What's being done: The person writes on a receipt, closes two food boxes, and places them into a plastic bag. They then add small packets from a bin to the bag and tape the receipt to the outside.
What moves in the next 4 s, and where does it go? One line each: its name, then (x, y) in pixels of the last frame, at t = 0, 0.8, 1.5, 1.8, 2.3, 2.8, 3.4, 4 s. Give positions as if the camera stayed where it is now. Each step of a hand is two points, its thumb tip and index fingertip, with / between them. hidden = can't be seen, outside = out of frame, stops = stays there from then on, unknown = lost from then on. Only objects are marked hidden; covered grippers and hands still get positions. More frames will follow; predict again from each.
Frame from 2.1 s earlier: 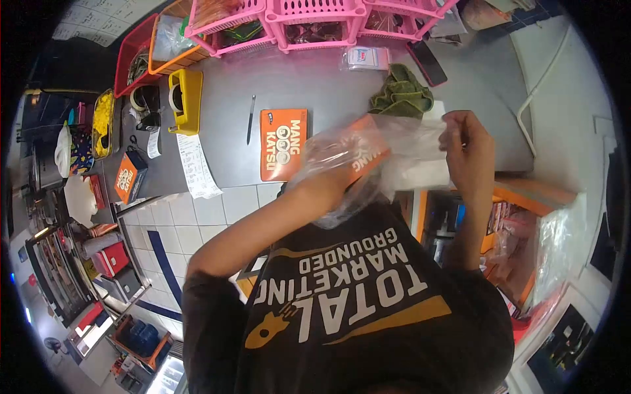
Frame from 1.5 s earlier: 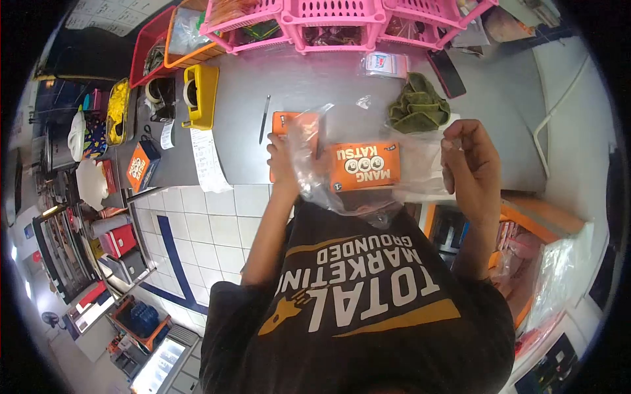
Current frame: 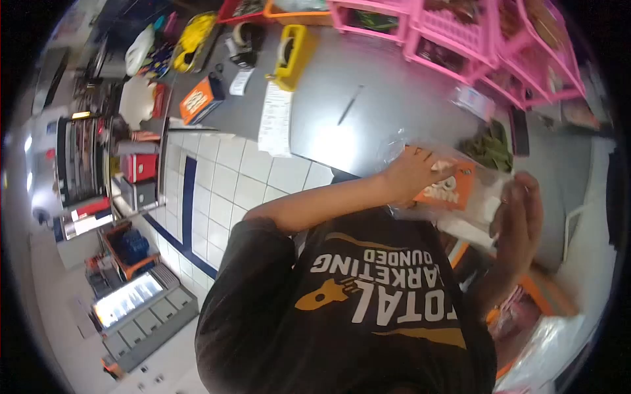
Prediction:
clear plastic carrier bag: (449, 184) (366, 156) (387, 143) (395, 145) (349, 132) stops
orange Mang Katsu food box: (439, 181) (348, 120) hidden hidden hidden hidden hidden hidden
orange Mang Katsu food box: (201, 100) (206, 99) (371, 138) (390, 144) (379, 145) stops
left hand: (420, 188)/(446, 168) (207, 106)/(197, 77) (369, 162)/(400, 97) (395, 160)/(415, 119) (249, 36)/(252, 34) outside outside outside
right hand: (515, 191)/(516, 175) (449, 126)/(460, 114) (474, 130)/(477, 116) (436, 111)/(436, 104) outside outside outside outside

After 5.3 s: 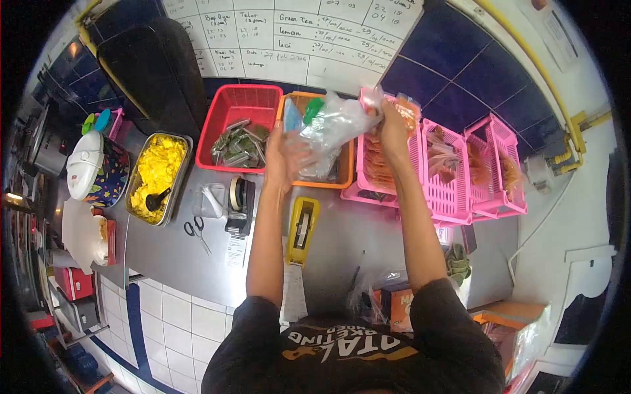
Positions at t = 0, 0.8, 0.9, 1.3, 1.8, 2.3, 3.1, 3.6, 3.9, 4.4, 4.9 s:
clear plastic carrier bag: (380, 297) (380, 297) (380, 297) (380, 297) (397, 305) (399, 292) (403, 323) (390, 309) (402, 303) (395, 303) (416, 306)
orange Mang Katsu food box: (396, 306) (396, 306) (396, 306) (396, 306) (396, 306) (396, 306) (396, 306) (396, 306) (406, 306) (397, 302) (424, 311)
clear bag of small white packets: (333, 126) (327, 148) (327, 152) (366, 213) (448, 311) hidden hidden hidden hidden hidden hidden
left hand: (281, 127)/(299, 128) (304, 144)/(308, 144) (309, 145)/(310, 141) (364, 216)/(371, 188) (434, 319)/(445, 314) (444, 313)/(443, 307) (436, 336)/(448, 324) (413, 343)/(436, 302) (421, 325)/(428, 308) (428, 315)/(433, 295) (409, 323)/(416, 306)
right hand: (382, 99)/(369, 102) (369, 138)/(367, 140) (365, 144)/(365, 148) (374, 214)/(378, 191) (463, 313)/(463, 315) (469, 331)/(463, 330) (444, 343)/(451, 333) (415, 324)/(416, 322) (430, 316)/(425, 309) (412, 323)/(429, 304) (424, 304)/(422, 291)

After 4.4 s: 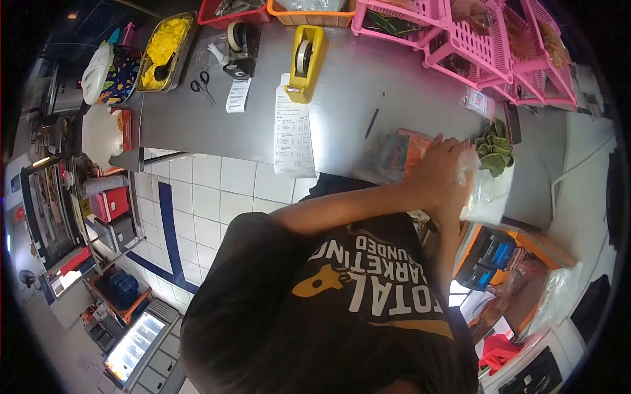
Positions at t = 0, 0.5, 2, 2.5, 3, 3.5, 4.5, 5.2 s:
clear plastic carrier bag: (419, 160) (445, 168) (149, 189) (222, 145) (254, 131) (246, 126) stops
orange Mang Katsu food box: hidden hidden (131, 154) (144, 146) hidden hidden hidden hidden
orange Mang Katsu food box: hidden hidden (130, 166) (149, 144) hidden hidden hidden hidden
orange Mang Katsu food box: (422, 158) (455, 175) (131, 202) (208, 144) (243, 130) (236, 126) stops
thin white plastic tie: hidden hidden hidden hidden hidden hidden (195, 43) (189, 107)
left hand: (459, 175)/(466, 146) (429, 162)/(439, 136) (240, 175)/(256, 133) (216, 144)/(210, 115) (210, 53)/(218, 48) (173, 87)/(177, 74) (192, 56)/(201, 44) (183, 113)/(183, 109)
right hand: (436, 173)/(459, 147) (453, 148)/(451, 136) unknown

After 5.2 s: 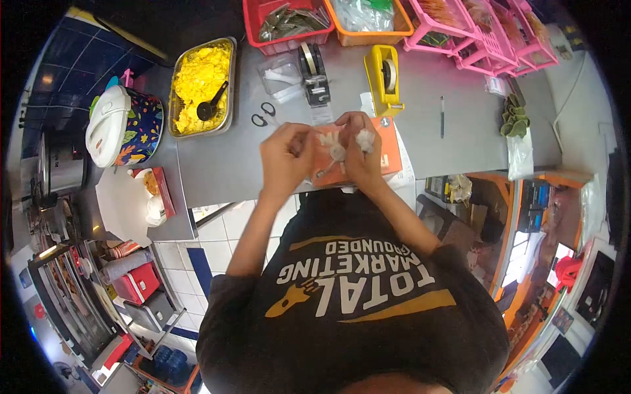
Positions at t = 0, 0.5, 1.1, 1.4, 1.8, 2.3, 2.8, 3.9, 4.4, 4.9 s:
clear plastic carrier bag: (343, 150) (350, 140) (340, 140) (340, 142) (340, 142) (339, 139) (342, 141) (348, 150) (298, 159) (298, 159)
orange Mang Katsu food box: (353, 151) (354, 147) (347, 142) (346, 142) (345, 143) (345, 140) (351, 143) (349, 146) (297, 157) (297, 157)
long white order receipt: (404, 165) (404, 165) (404, 165) (404, 165) (404, 165) (404, 165) (404, 165) (387, 152) stops
thin white plastic tie: (320, 131) (334, 141) (349, 152) (356, 154) (358, 147) (356, 147) (348, 158) hidden hidden hidden
left hand: (311, 140)/(310, 135) (344, 157)/(344, 151) (346, 158)/(344, 155) (350, 167)/(353, 161) (348, 158)/(347, 158) (348, 159)/(347, 160) (343, 154)/(336, 157) (353, 173)/(382, 118) (370, 204)/(375, 168) (378, 158)/(380, 160)
right hand: (351, 123)/(338, 123) (338, 133)/(337, 130) (357, 153)/(359, 150) (361, 153)/(358, 148) (367, 151)/(363, 145) (364, 156)/(358, 150) (356, 174)/(357, 175) (387, 152)/(396, 153) (397, 141)/(389, 147) (396, 151)/(397, 156)

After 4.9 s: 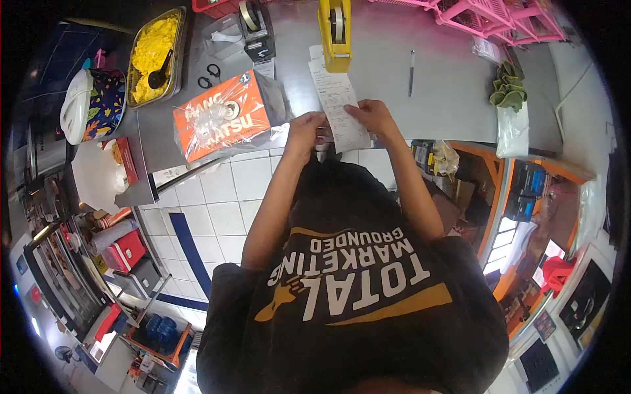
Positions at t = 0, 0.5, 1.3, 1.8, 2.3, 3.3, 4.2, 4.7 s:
long white order receipt: (340, 108) (342, 109) (343, 106) (368, 99) (330, 104) (322, 78) (347, 90) (335, 97)
left hand: (323, 115)/(328, 117) (324, 114)/(325, 123) (336, 118)/(330, 107) (347, 122)/(343, 104) (338, 111)/(341, 103) (332, 70)/(331, 66) (349, 90)/(344, 84) (340, 100)/(340, 104)
right hand: (346, 106)/(351, 114) (346, 107)/(347, 116) (355, 108)/(368, 109) (370, 82)/(367, 95) (363, 118)/(383, 120) (342, 53)/(342, 57) (382, 64)/(384, 66) (338, 61)/(340, 67)

